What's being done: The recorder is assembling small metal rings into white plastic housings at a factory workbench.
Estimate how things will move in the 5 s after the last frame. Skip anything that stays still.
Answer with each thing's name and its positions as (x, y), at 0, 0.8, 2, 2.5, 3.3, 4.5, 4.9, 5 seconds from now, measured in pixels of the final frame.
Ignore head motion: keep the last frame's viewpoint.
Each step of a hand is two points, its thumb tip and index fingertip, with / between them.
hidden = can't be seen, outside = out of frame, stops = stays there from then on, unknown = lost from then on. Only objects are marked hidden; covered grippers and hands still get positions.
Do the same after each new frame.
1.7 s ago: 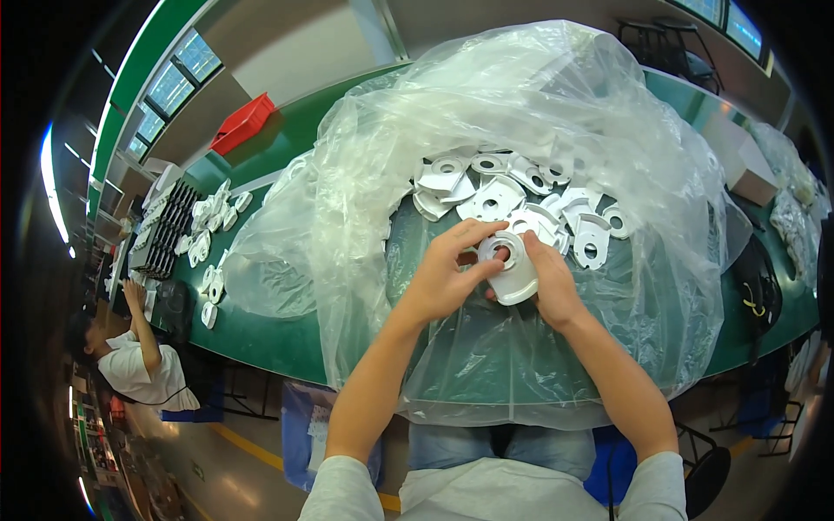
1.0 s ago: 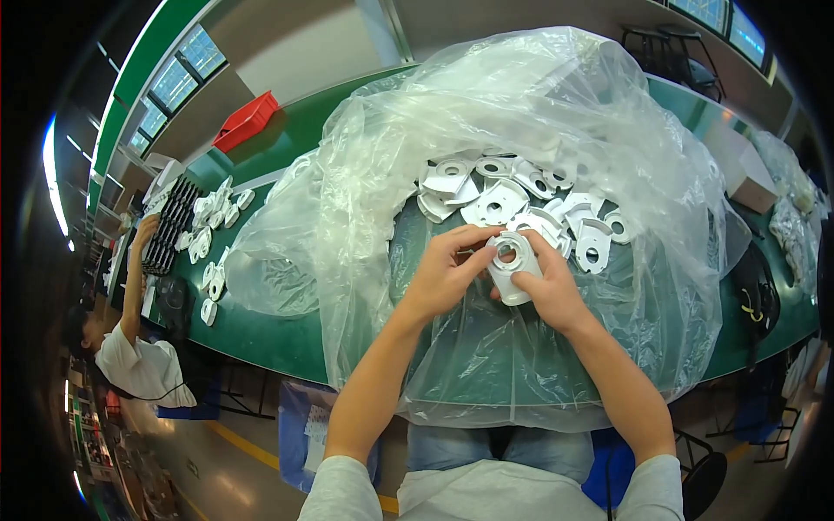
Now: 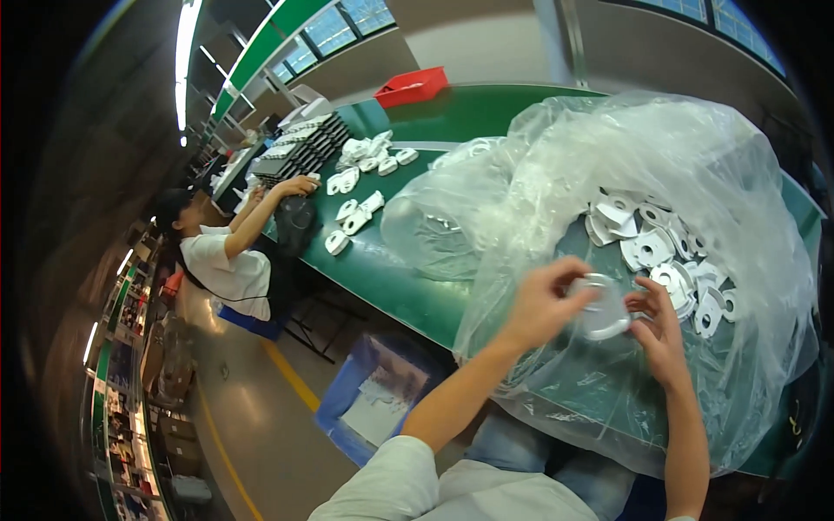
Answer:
white plastic housing: (601, 307) hidden hidden hidden hidden (371, 230) hidden hidden
white plastic housing: (671, 284) (671, 284) (662, 304) (647, 259) (666, 307) (664, 308) (653, 303) (653, 303)
round white ring insert: hidden hidden (753, 302) (679, 278) (659, 294) (660, 295) (651, 287) (652, 289)
thin silvery ring: hidden hidden hidden hidden hidden hidden (450, 235) (501, 244)
left hand: (591, 290)/(587, 275) (626, 287)/(645, 278) (664, 290)/(665, 289) (618, 270)/(631, 269) (651, 297)/(660, 273) (454, 230)/(451, 225) (440, 230)/(442, 219) (493, 236)/(496, 223)
right hand: (640, 327)/(643, 281) (803, 308)/(800, 296) (766, 309)/(757, 318) (693, 284)/(684, 293) (673, 307)/(675, 302) (666, 305)/(657, 297) (670, 292)/(648, 288) (671, 292)/(648, 287)

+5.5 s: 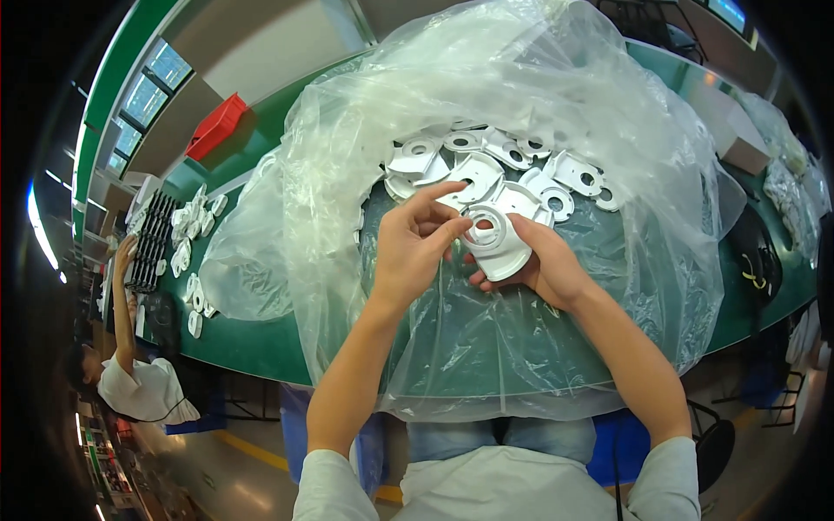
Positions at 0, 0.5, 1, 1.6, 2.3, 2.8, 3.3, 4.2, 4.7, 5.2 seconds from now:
white plastic housing: (495, 242) (496, 245) (498, 248) (502, 243) (506, 247) (500, 258) (505, 277) (223, 346) hidden hidden
round white ring insert: (485, 227) (484, 230) (487, 234) (494, 226) (501, 233) (494, 242) (495, 263) hidden hidden hidden
thin silvery ring: (483, 227) (481, 230) (486, 236) (494, 226) (501, 233) (494, 240) (495, 263) hidden hidden hidden
left hand: (465, 218)/(467, 200) (468, 226)/(472, 208) (453, 213)/(461, 207) (473, 230)/(478, 222) (476, 236)/(481, 217) (480, 246)/(486, 224) (485, 247)/(488, 238) (211, 352)/(215, 354) (169, 299)/(165, 296) (447, 204)/(449, 181)
right hand: (516, 212)/(478, 227) (498, 242)/(481, 228) (501, 247)/(482, 232) (504, 247)/(488, 224) (512, 228)/(493, 232) (501, 240)/(485, 246) (503, 240)/(501, 266) (517, 227)/(497, 258) (495, 241)/(482, 271) (625, 226)/(613, 215)

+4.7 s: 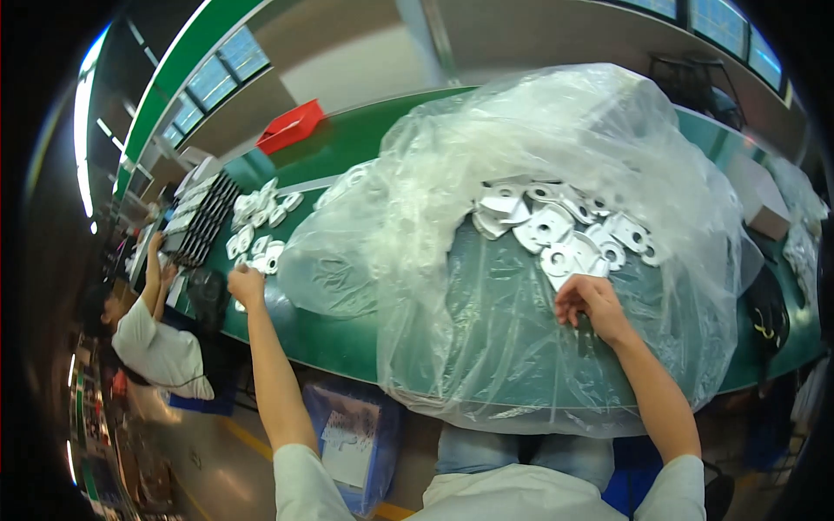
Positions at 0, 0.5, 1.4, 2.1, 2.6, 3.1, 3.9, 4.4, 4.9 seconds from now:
white plastic housing: (560, 264) (560, 264) (560, 264) (560, 264) (560, 264) (560, 264) (561, 282) (571, 282) (576, 279)
round white ring insert: hidden hidden hidden hidden hidden hidden (576, 259) (563, 270) (570, 267)
large clear plastic bag: (558, 244) (558, 244) (534, 252) (561, 251) (541, 241) stops
left hand: (213, 278)/(209, 275) (517, 243)/(522, 224) (529, 252)/(538, 231) unknown
right hand: (561, 280)/(546, 304) (664, 277)/(656, 267) (679, 204)/(679, 197) (724, 265)/(727, 257) (640, 267)/(649, 243) (715, 286)/(719, 282) (588, 250)/(580, 256) (580, 264)/(578, 247) (578, 273)/(569, 268)

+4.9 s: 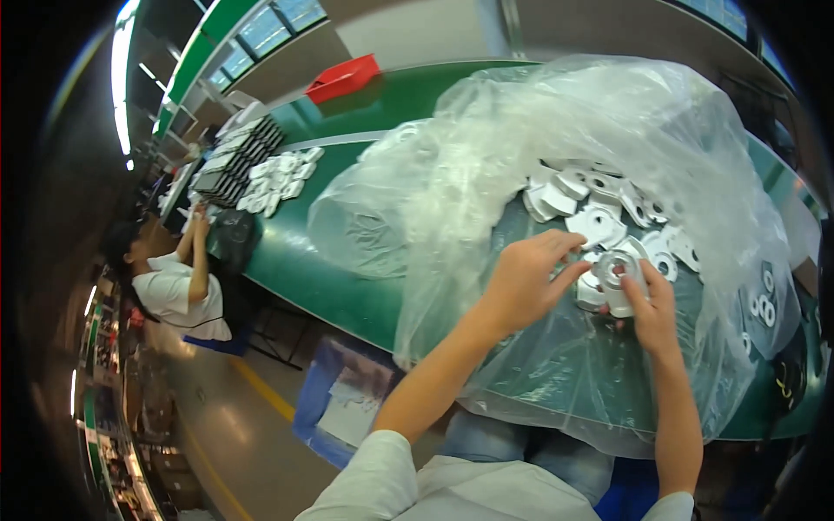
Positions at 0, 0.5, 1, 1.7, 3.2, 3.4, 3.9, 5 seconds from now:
thin silvery ring: hidden hidden (415, 223) (399, 233) (615, 256) (616, 256) (617, 256) (621, 267)
left hand: (572, 258)/(573, 247) (364, 216)/(360, 213) (409, 217)/(406, 216) (394, 216)/(395, 216) (598, 246)/(603, 233) (601, 248)/(602, 235) (600, 249)/(610, 232) (606, 262)/(610, 247)
right hand: (624, 277)/(617, 270) (621, 276)/(612, 261) (622, 267)/(610, 256) (621, 268)/(610, 259) (619, 274)/(609, 250) (623, 273)/(613, 249) (620, 275)/(610, 254) (631, 264)/(616, 266)

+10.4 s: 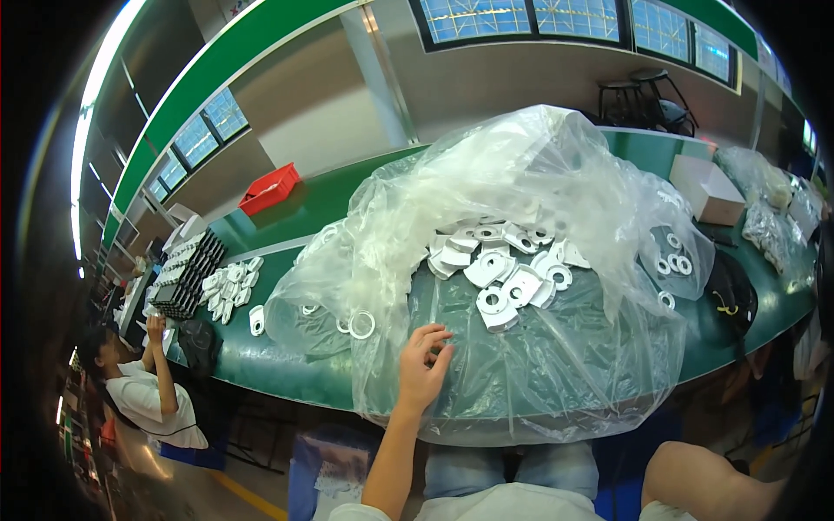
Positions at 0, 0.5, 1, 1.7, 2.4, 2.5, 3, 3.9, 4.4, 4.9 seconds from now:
left hand: (450, 347)/(450, 336) (451, 346)/(451, 335) (452, 348)/(452, 335) (450, 347)/(451, 335) (455, 346)/(455, 332) (454, 346)/(455, 333) (451, 345)/(451, 335) (453, 341)/(454, 334) (516, 315)/(512, 289) (506, 317)/(512, 286)

